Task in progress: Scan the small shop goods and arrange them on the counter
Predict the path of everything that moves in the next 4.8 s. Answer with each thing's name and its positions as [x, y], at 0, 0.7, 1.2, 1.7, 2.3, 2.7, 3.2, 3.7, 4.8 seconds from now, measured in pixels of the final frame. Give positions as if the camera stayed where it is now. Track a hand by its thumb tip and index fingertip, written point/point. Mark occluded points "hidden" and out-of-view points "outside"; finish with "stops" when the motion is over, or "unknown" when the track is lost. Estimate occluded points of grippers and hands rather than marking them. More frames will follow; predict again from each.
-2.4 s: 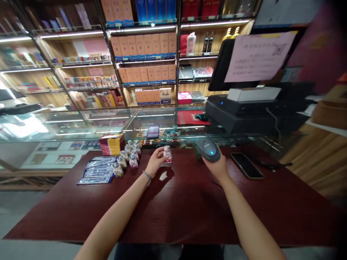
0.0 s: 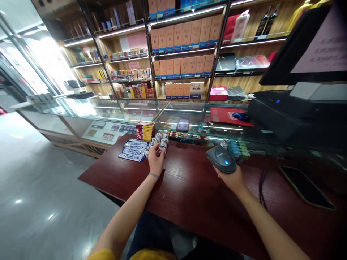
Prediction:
gray handheld barcode scanner: [221, 160] [217, 163] [210, 170] [200, 180] [209, 170] [237, 156] [269, 152] [272, 153] [250, 154]
small pink-label candy bottle: [163, 146] [164, 148] [170, 153] [171, 154] [167, 153] [182, 156] [220, 151] [225, 148] [225, 150]
left hand: [165, 150]/[160, 143] [167, 153]/[164, 144] [168, 150]/[167, 145] [169, 152]/[171, 145] [164, 148]/[168, 147] [184, 156]/[182, 148] [222, 155]/[221, 146] [227, 154]/[226, 145] [193, 148]/[188, 140]
right hand: [212, 166]/[216, 162] [210, 170]/[215, 158] [212, 176]/[210, 163] [208, 184]/[201, 175] [214, 177]/[209, 165] [234, 163]/[239, 153] [257, 158]/[267, 150] [259, 158]/[269, 150] [238, 160]/[242, 157]

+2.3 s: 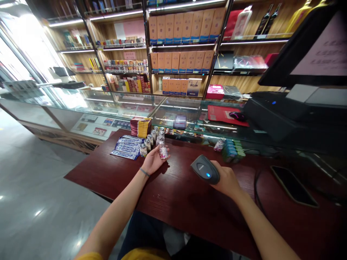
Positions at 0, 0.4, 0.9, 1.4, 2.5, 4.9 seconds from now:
gray handheld barcode scanner: [205, 170] [234, 156] [265, 153] [268, 154] [247, 155] [203, 173]
small pink-label candy bottle: [163, 151] [179, 154] [217, 150] [221, 147] stops
small pink-label candy bottle: [160, 140] [160, 140] [160, 140] [160, 140] [160, 140] [170, 146]
left hand: [160, 147]/[164, 145] [181, 155]/[178, 146] [218, 155]/[218, 146] [223, 153]/[222, 145] [190, 147]/[185, 139] [166, 144]/[170, 141]
right hand: [211, 177]/[206, 164] [230, 163]/[236, 153] [254, 158]/[263, 151] [255, 159]/[265, 151] [234, 160]/[239, 157] [210, 180]/[203, 167]

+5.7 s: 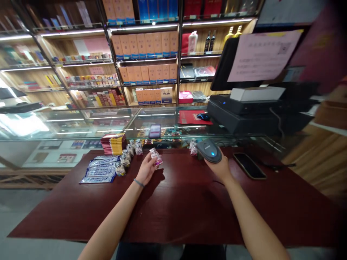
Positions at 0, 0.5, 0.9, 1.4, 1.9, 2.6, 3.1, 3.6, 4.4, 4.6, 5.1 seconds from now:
gray handheld barcode scanner: [209, 151] [227, 146] [226, 146] [225, 146] [211, 150] [185, 162] [185, 168] [184, 170] [182, 174] [194, 163] [226, 147]
small pink-label candy bottle: [156, 157] [191, 152] [196, 153] stops
small pink-label candy bottle: [139, 149] [139, 149] [139, 149] [139, 149] [139, 149] [138, 148] [142, 151] [151, 155] [146, 154] [146, 155] [169, 154]
left hand: [157, 156]/[157, 152] [193, 157]/[191, 150] [197, 157]/[195, 151] [199, 158]/[195, 150] [164, 154]/[159, 148] [145, 154]/[138, 144] [144, 152]/[142, 147] [148, 151]/[151, 150] [145, 150]/[148, 149] [144, 149]/[145, 149] [170, 155]/[166, 149]
right hand: [204, 158]/[209, 148] [217, 150]/[222, 148] [218, 151]/[223, 147] [216, 151]/[221, 148] [203, 156]/[207, 151] [182, 170]/[183, 162] [186, 172]/[183, 163] unknown

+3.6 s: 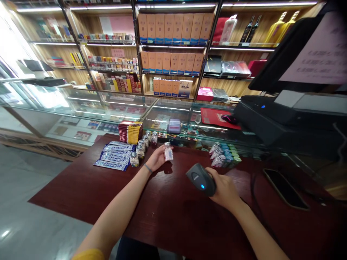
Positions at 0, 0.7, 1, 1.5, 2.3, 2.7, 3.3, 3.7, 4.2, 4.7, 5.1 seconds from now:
gray handheld barcode scanner: [206, 176] [203, 180] [218, 171] [266, 161] [273, 161] [275, 162] [245, 162] [228, 163] [213, 170] [211, 171] [215, 170]
small pink-label candy bottle: [168, 152] [164, 149] [163, 150] [191, 155] [223, 168] stops
small pink-label candy bottle: [155, 137] [155, 137] [155, 137] [155, 137] [155, 137] [155, 137] [155, 137] [155, 137] [157, 138] [160, 140] [168, 145]
left hand: [166, 146]/[169, 146] [162, 144]/[166, 144] [162, 144]/[163, 143] [192, 157]/[187, 148] [223, 172]/[221, 163] [222, 172]/[219, 161] [183, 150]/[177, 142] [162, 145]/[154, 135] [163, 144]/[157, 133] [162, 143]/[160, 135] [169, 147]/[164, 137]

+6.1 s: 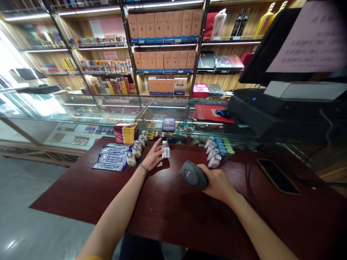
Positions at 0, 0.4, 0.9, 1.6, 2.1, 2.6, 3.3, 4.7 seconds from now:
gray handheld barcode scanner: [194, 176] [231, 156] [266, 150] [287, 151] [275, 150] [222, 154] [173, 180] [168, 193]
small pink-label candy bottle: [166, 149] [171, 152] [208, 164] [217, 168] stops
left hand: [164, 150]/[162, 139] [172, 153]/[170, 147] [214, 174]/[210, 160] [222, 176]/[216, 161] [206, 165]/[194, 148] [134, 153]/[123, 145] [137, 161]/[129, 153] [131, 164]/[134, 150]
right hand: [201, 181]/[196, 170] [220, 161]/[225, 155] [249, 152]/[253, 159] [266, 152]/[270, 160] [255, 153]/[261, 157] [212, 162]/[220, 153] [177, 185]/[174, 175] [174, 196]/[168, 184]

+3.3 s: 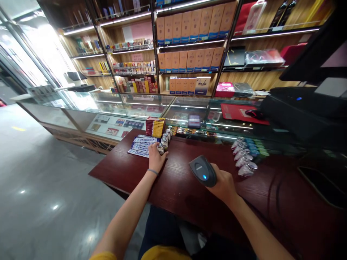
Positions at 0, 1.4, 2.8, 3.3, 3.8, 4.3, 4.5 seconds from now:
gray handheld barcode scanner: [203, 171] [198, 181] [288, 164] [306, 167] [296, 165] [286, 163] [262, 160]
small yellow-label candy bottle: [160, 148] [167, 152] [221, 143] [229, 141] stops
left hand: [166, 152]/[160, 143] [165, 152]/[166, 141] [226, 147]/[220, 139] [231, 144]/[229, 137] [230, 144]/[228, 138] [210, 141]/[204, 135] [189, 140]/[184, 134]
right hand: [207, 176]/[205, 167] [204, 185]/[198, 174] [265, 164]/[278, 159] [280, 163]/[294, 162] unknown

